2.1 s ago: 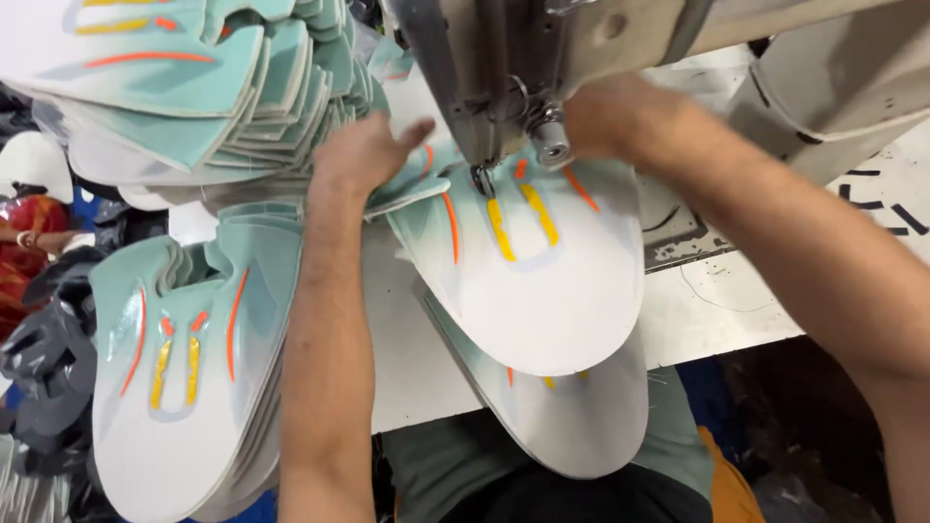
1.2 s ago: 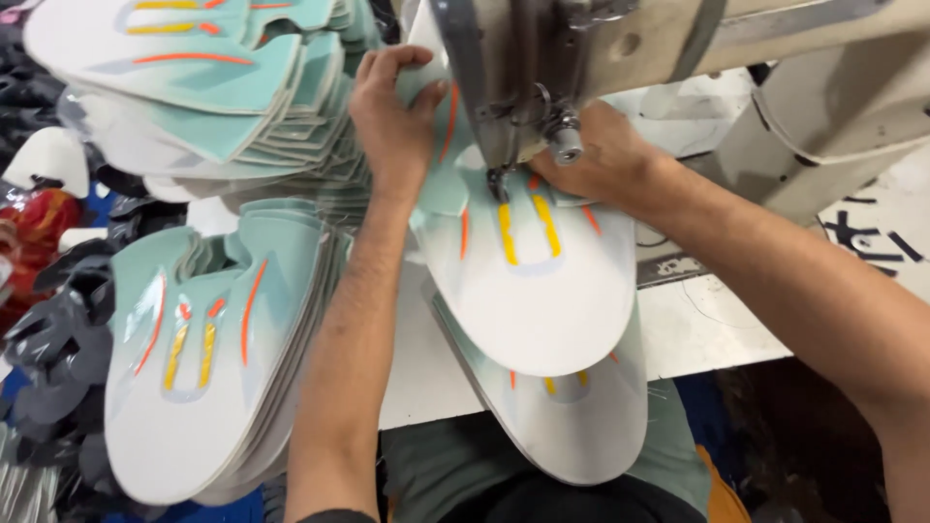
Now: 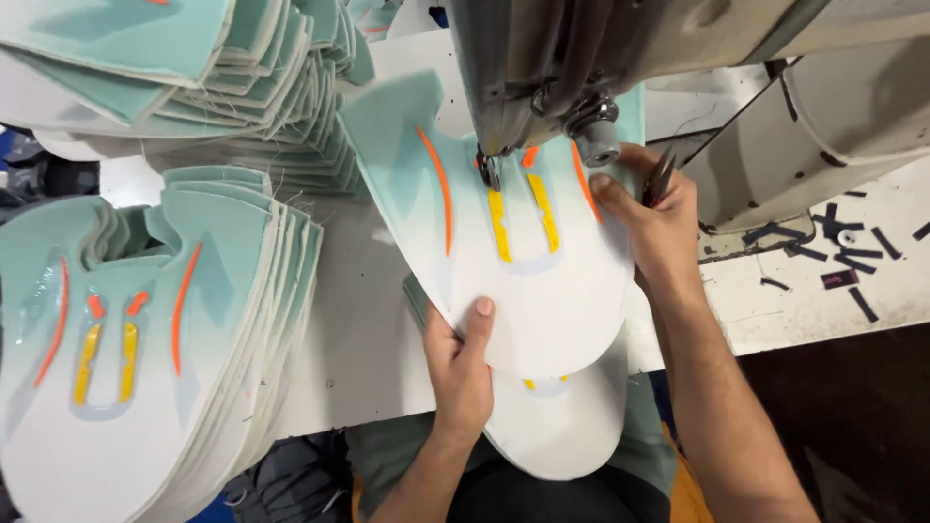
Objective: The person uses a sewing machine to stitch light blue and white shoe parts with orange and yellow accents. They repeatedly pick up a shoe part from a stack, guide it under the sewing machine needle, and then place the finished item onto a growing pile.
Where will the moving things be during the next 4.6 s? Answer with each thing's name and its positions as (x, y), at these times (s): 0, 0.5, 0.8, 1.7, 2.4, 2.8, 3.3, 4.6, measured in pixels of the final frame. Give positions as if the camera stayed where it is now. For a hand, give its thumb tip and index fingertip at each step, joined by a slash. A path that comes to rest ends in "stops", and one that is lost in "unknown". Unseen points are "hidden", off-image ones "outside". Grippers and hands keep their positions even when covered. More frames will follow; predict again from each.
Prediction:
light blue and white shoe upper: (526, 230) (517, 171) (518, 156) (521, 170) (533, 201) (511, 203) (504, 147) (501, 129)
light blue and white shoe upper: (549, 400) (549, 400) (549, 400) (549, 400) (549, 400) (549, 400) (549, 400) (532, 311)
metal thread snips: (660, 177) (643, 115) (648, 128) hidden hidden (682, 240) (677, 171) (683, 303)
left hand: (485, 306)/(472, 264) (469, 237)/(454, 203) (458, 209)/(449, 181) (461, 247)/(471, 226) (458, 314)/(449, 285) (397, 284)/(390, 254) (382, 210)/(375, 183) (461, 333)/(453, 293)
right hand: (598, 181)/(611, 153) (596, 134)/(592, 104) (603, 130)/(608, 105) (602, 251)/(606, 202) (612, 345)/(599, 294) (612, 250)/(641, 182) (614, 172)/(618, 142) (624, 298)/(627, 276)

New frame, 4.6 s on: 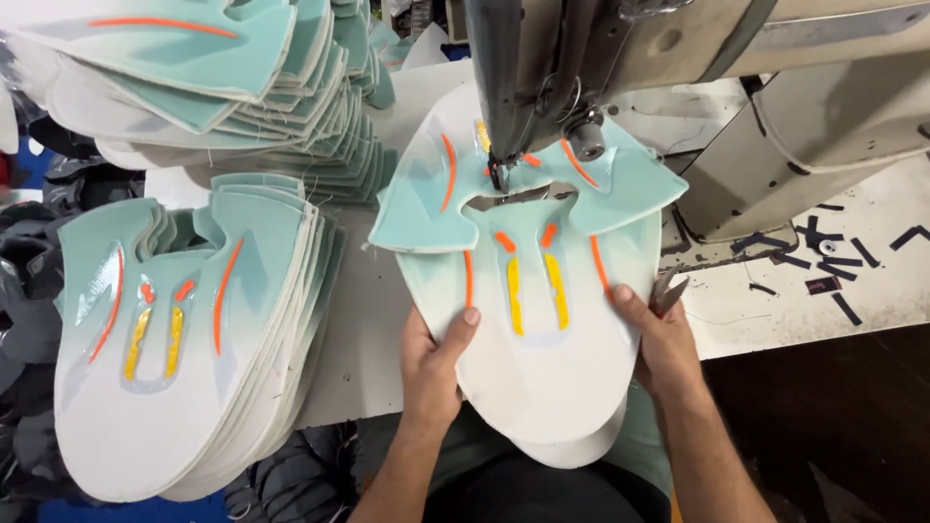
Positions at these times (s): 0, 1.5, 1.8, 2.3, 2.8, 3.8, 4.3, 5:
light blue and white shoe upper: (506, 142) (453, 126) (445, 128) outside (132, 44) stops
light blue and white shoe upper: (535, 302) (542, 233) (542, 233) (542, 233) (538, 243) (524, 173) (536, 178) (543, 177)
metal thread snips: (668, 295) hidden hidden hidden (663, 196) (634, 144) hidden hidden
left hand: (472, 313)/(465, 283) (449, 121)/(409, 111) (451, 132)/(427, 93) outside (486, 315)/(463, 272) (483, 218)/(467, 190) (517, 263)/(514, 243) (510, 274)/(502, 246)
right hand: (616, 289)/(620, 274) (610, 137)/(617, 141) (574, 168)/(598, 157) (615, 150)/(628, 136) (617, 205)/(612, 178) (591, 156)/(589, 140) (576, 271)/(587, 229) (594, 263)/(601, 222)

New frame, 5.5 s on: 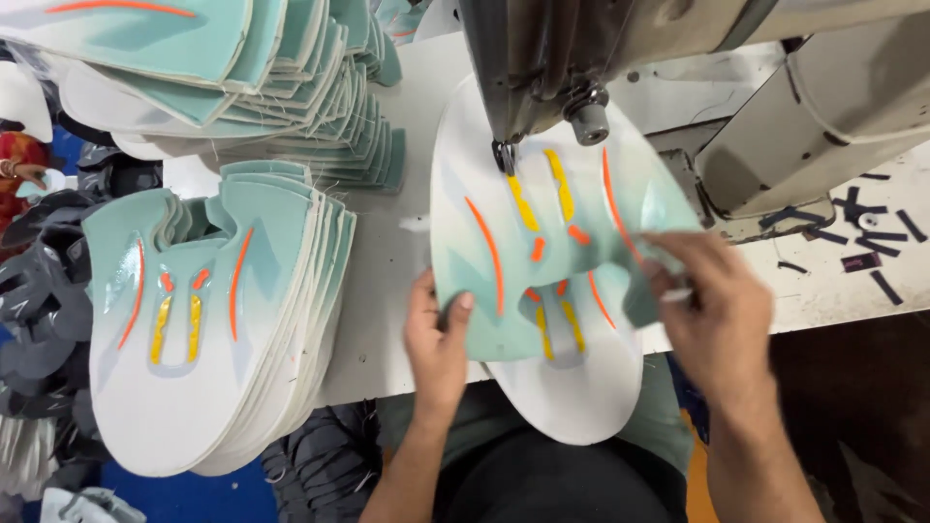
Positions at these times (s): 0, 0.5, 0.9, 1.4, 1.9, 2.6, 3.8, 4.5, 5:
light blue and white shoe upper: (541, 192) (514, 167) (511, 115) (494, 114) (494, 114) (494, 114) (472, 102) (112, 0) (112, 0)
light blue and white shoe upper: (561, 341) (561, 341) (561, 341) (547, 327) (544, 289) (537, 236) (544, 211) (544, 211) (532, 215)
metal thread snips: hidden (696, 197) (715, 152) (656, 329) (682, 282) (676, 220) hidden hidden (665, 174)
left hand: (469, 295)/(454, 268) (416, 247)/(402, 220) (385, 212)/(381, 186) (510, 357)/(446, 310) (470, 306)/(468, 271) (467, 239)/(456, 209) (465, 78)/(436, 32) (376, 212)/(302, 174) (483, 268)/(474, 233)
right hand: (648, 282)/(632, 239) (629, 204)/(634, 168) (664, 151)/(654, 130) (620, 324)/(646, 293) (628, 292)/(650, 245) (626, 219)/(621, 205) (589, 115)/(570, 98) (669, 164)/(679, 120) (603, 180)/(603, 154)

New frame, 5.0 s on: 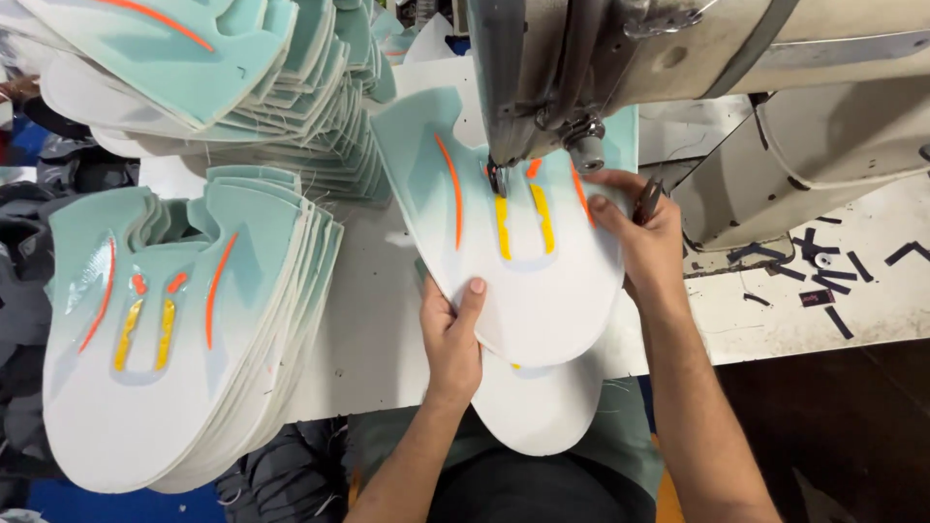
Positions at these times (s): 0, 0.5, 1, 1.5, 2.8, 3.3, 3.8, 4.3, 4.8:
light blue and white shoe upper: (523, 232) (526, 177) (545, 170) (558, 181) (520, 186) (517, 150) (502, 147) stops
light blue and white shoe upper: (535, 386) (535, 386) (535, 386) (535, 386) (535, 386) (535, 386) (529, 336) (526, 289) (520, 257)
metal thread snips: (648, 200) (637, 134) (635, 260) (663, 251) (669, 215) (679, 197) (667, 233) (655, 267) (646, 231)
left hand: (476, 281)/(467, 247) (480, 220)/(461, 192) (493, 252)/(488, 228) (483, 244)/(483, 224) (411, 267)/(396, 240) (374, 236)/(376, 214) (484, 343)/(432, 297) (459, 295)/(447, 257) (456, 262)/(439, 231)
right hand: (591, 203)/(591, 179) (593, 144)/(589, 129) (596, 243)/(607, 214) (632, 237)/(638, 195) (607, 222)/(615, 186) (641, 198)/(630, 183) (592, 328)/(604, 312) (611, 266)/(608, 254) (601, 228)/(592, 230)

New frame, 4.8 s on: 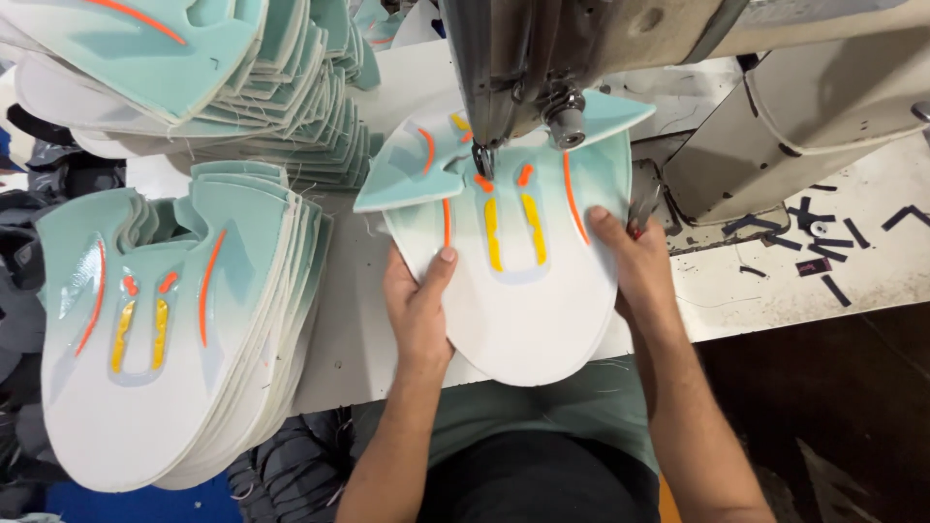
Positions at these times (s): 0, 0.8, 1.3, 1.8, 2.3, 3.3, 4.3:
light blue and white shoe upper: (465, 134) (435, 102) (425, 28) (96, 11) stops
light blue and white shoe upper: (514, 243) (526, 216) (526, 216) (526, 216) (518, 210) (509, 154) (529, 160)
metal thread snips: (642, 211) hidden hidden hidden (639, 153) (637, 139) hidden
left hand: (451, 251)/(433, 221) (426, 118)/(397, 96) (386, 35)/outside (405, 237)/(320, 200) (493, 278)/(458, 239) (450, 197)/(441, 174) (477, 237)/(461, 203)
right hand: (596, 210)/(588, 213) (584, 119)/(597, 113) (551, 108)/(548, 75) (668, 144)/(659, 113) (589, 162)/(592, 138) (599, 138)/(602, 110) (579, 264)/(585, 222)

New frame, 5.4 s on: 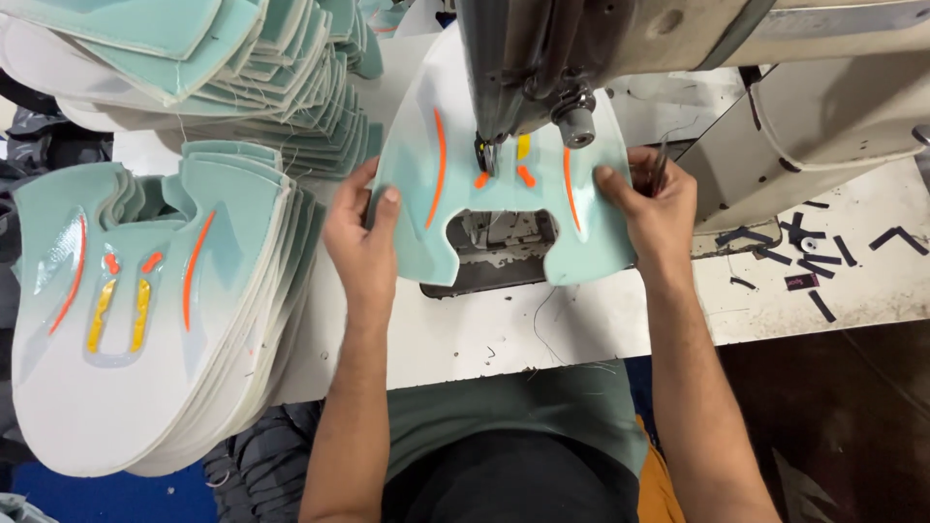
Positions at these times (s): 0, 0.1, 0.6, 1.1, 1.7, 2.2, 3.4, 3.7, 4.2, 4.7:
light blue and white shoe upper: (504, 142) (494, 143) (430, 186) stops
bunch of light blue and white shoe uppers: (121, 317) (121, 317) (121, 317) (137, 309) (295, 443) (335, 480) (479, 339) (497, 345) (477, 343) (499, 446)
stack of light blue and white shoe uppers: hidden hidden hidden hidden (99, 310) (99, 310) (136, 333) (198, 295) (170, 323) (170, 323)
light blue and white shoe upper: hidden hidden hidden hidden hidden hidden (484, 334) (501, 344) (480, 343) (519, 287)
metal thread snips: (658, 169) (650, 158) (472, 255) (298, 350) hidden hidden (620, 349) (624, 361) (639, 324) (656, 281)
left hand: (395, 186)/(380, 161) (385, 195)/(370, 169) outside (77, 327)/(29, 319) (235, 478)/(174, 414) (277, 505)/(229, 448) (210, 286)/(138, 244) (259, 291)/(212, 252) (440, 379)/(377, 328) (449, 311)/(428, 253)
right hand: (602, 171)/(608, 161) (613, 164)/(616, 155) (420, 342)/(403, 320) (270, 358)/(283, 297) (414, 394)/(412, 393) (453, 463)/(453, 456) (596, 342)/(589, 328) (595, 354)/(610, 323) (573, 362)/(591, 321) (603, 274)/(603, 254)

